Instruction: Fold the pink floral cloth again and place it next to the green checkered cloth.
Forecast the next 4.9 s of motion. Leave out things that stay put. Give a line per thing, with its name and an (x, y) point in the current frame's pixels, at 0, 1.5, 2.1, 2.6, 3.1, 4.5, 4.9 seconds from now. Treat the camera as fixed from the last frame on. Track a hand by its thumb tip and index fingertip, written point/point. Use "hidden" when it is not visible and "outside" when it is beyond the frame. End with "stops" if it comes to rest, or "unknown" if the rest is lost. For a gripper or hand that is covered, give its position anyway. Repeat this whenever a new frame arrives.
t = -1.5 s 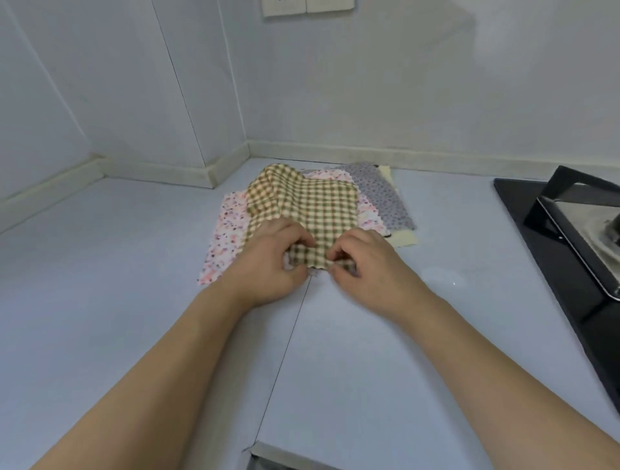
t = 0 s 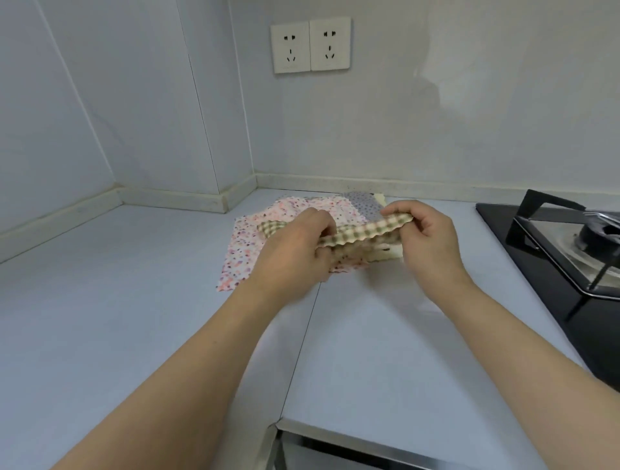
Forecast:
green checkered cloth: (347, 238) (416, 307) (432, 305) (455, 315) (455, 325) (413, 331) (427, 322)
left hand: (319, 243)/(332, 233) (355, 250)/(374, 258) (357, 291)/(364, 296) (382, 281)/(402, 277) (388, 286)/(388, 292) (358, 296)/(361, 297) (426, 340)/(420, 335)
right hand: (404, 227)/(379, 215) (512, 267)/(498, 274) (475, 352)/(476, 319) (552, 312)/(538, 309) (568, 310)/(553, 310) (463, 265)/(475, 249) (451, 306)/(447, 279)

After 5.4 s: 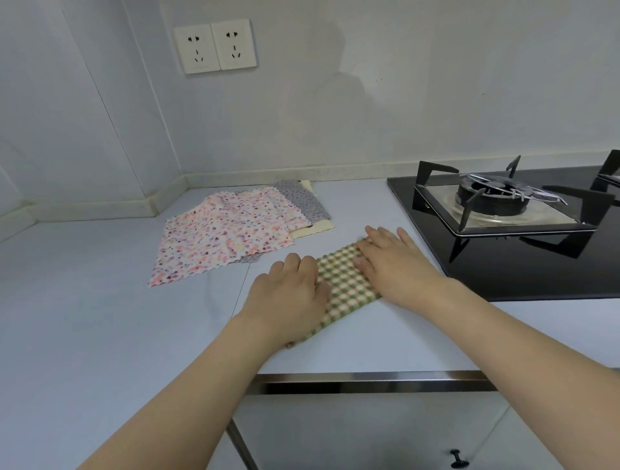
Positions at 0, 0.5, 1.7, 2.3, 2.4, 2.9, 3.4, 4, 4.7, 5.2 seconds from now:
green checkered cloth: (341, 283) (339, 280) (339, 294) (358, 279) (359, 278) (361, 274) (363, 273) (355, 274) (399, 271) (377, 254)
left hand: (324, 277)/(309, 283) (322, 293)/(303, 260) (315, 288)/(318, 281) (340, 255)/(330, 260) (333, 251)/(329, 239) (358, 270)/(356, 291) (390, 313)/(358, 296) (346, 242)/(342, 240) (377, 248)/(372, 245) (378, 225)/(373, 234)
right hand: (358, 256)/(357, 236) (353, 262)/(352, 240) (373, 282)/(385, 299) (389, 250)/(398, 264) (393, 245)/(403, 269) (396, 255)/(392, 253) (390, 259)/(401, 263) (391, 252)/(392, 249) (409, 229)/(412, 218) (427, 239)/(425, 234)

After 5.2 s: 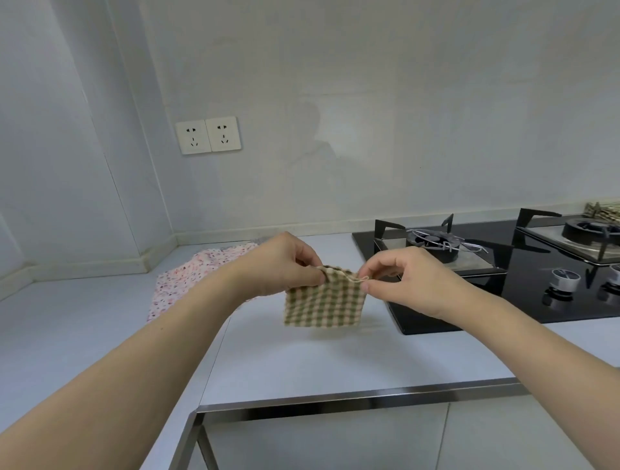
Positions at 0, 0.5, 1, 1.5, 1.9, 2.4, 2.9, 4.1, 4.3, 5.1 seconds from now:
green checkered cloth: (325, 298) (318, 300) (323, 286) (339, 284) (341, 288) (361, 226) (523, 142) outside outside outside
left hand: (325, 277)/(322, 284) (312, 275)/(305, 275) (314, 248)/(307, 233) (312, 239)/(314, 261) (314, 248)/(317, 266) (337, 198)/(342, 212) (496, 107)/(496, 126) (612, 183)/(615, 184) (601, 195)/(601, 197) (601, 155)/(583, 157)
right hand: (359, 286)/(358, 282) (341, 276)/(346, 280) (348, 245)/(347, 261) (367, 241)/(367, 252) (367, 249)/(360, 261) (374, 197)/(368, 212) (546, 107)/(535, 129) outside outside outside

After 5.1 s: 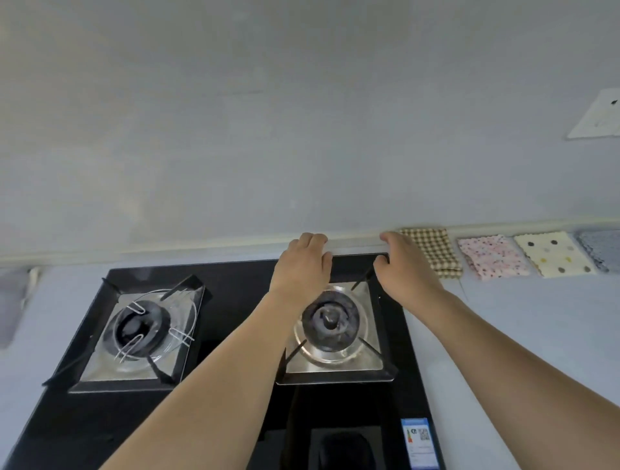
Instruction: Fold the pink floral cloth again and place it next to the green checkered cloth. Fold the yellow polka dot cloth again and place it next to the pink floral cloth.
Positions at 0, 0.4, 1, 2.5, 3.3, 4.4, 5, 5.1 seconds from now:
left hand: (328, 248)/(324, 236) (155, 266)/(161, 254) (5, 299)/(20, 285) outside outside outside outside outside
right hand: (382, 254)/(382, 231) (210, 275)/(219, 248) (41, 295)/(55, 267) outside outside outside outside outside

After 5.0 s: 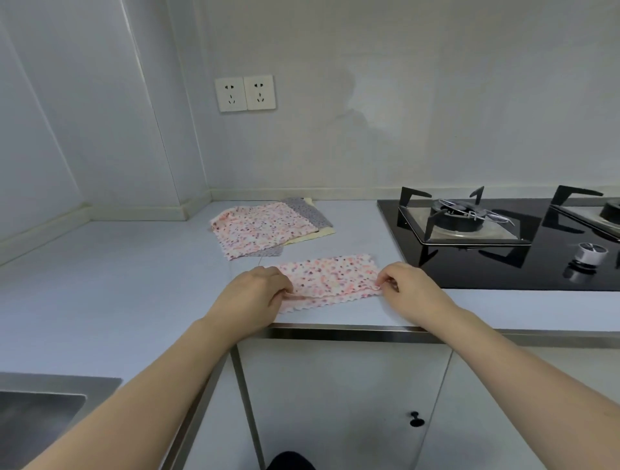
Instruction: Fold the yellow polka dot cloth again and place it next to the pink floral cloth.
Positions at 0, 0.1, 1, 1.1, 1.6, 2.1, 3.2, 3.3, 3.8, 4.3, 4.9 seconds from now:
pink floral cloth: (327, 281) (328, 280) (318, 254) (316, 248) (317, 248) (322, 247) (332, 241) (333, 240) (331, 261) (324, 273) (322, 271)
left hand: (278, 290)/(289, 291) (282, 284)/(292, 285) (272, 242)/(278, 245) (269, 237)/(274, 237) (269, 234)/(276, 234) (282, 237)/(282, 244) (285, 225)/(284, 231) (287, 223)/(281, 229) (296, 236)/(293, 238) (294, 248)/(302, 239) (308, 269)/(301, 250)
right hand: (386, 283)/(378, 286) (383, 279)/(380, 284) (355, 250)/(355, 255) (353, 250)/(354, 250) (360, 239)/(359, 250) (365, 241)/(367, 240) (387, 208)/(385, 212) (393, 205)/(390, 210) (387, 210)/(392, 217) (349, 223)/(360, 217) (339, 257)/(343, 242)

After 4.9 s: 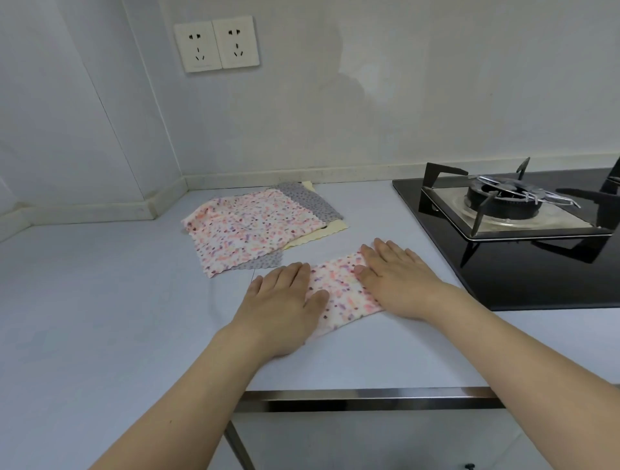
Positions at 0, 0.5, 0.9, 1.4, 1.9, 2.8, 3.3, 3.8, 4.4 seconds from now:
pink floral cloth: (341, 290) (331, 294) (343, 306) (348, 321) (351, 294) (386, 282) (377, 281) (379, 284) (383, 279)
left hand: (321, 289)/(307, 258) (295, 283)/(298, 265) (255, 318)/(281, 292) (252, 381)/(278, 326) (315, 268)/(303, 279) (383, 287)/(367, 276) (377, 307)/(361, 289) (372, 300)/(354, 304) (370, 225)/(361, 238)
right hand: (360, 266)/(363, 242) (360, 278)/(354, 248) (301, 412)/(329, 365) (353, 389)/(353, 387) (390, 270)/(407, 295) (408, 257)/(418, 282) (406, 270)/(407, 278) (405, 269)/(406, 272) (418, 252)/(418, 227)

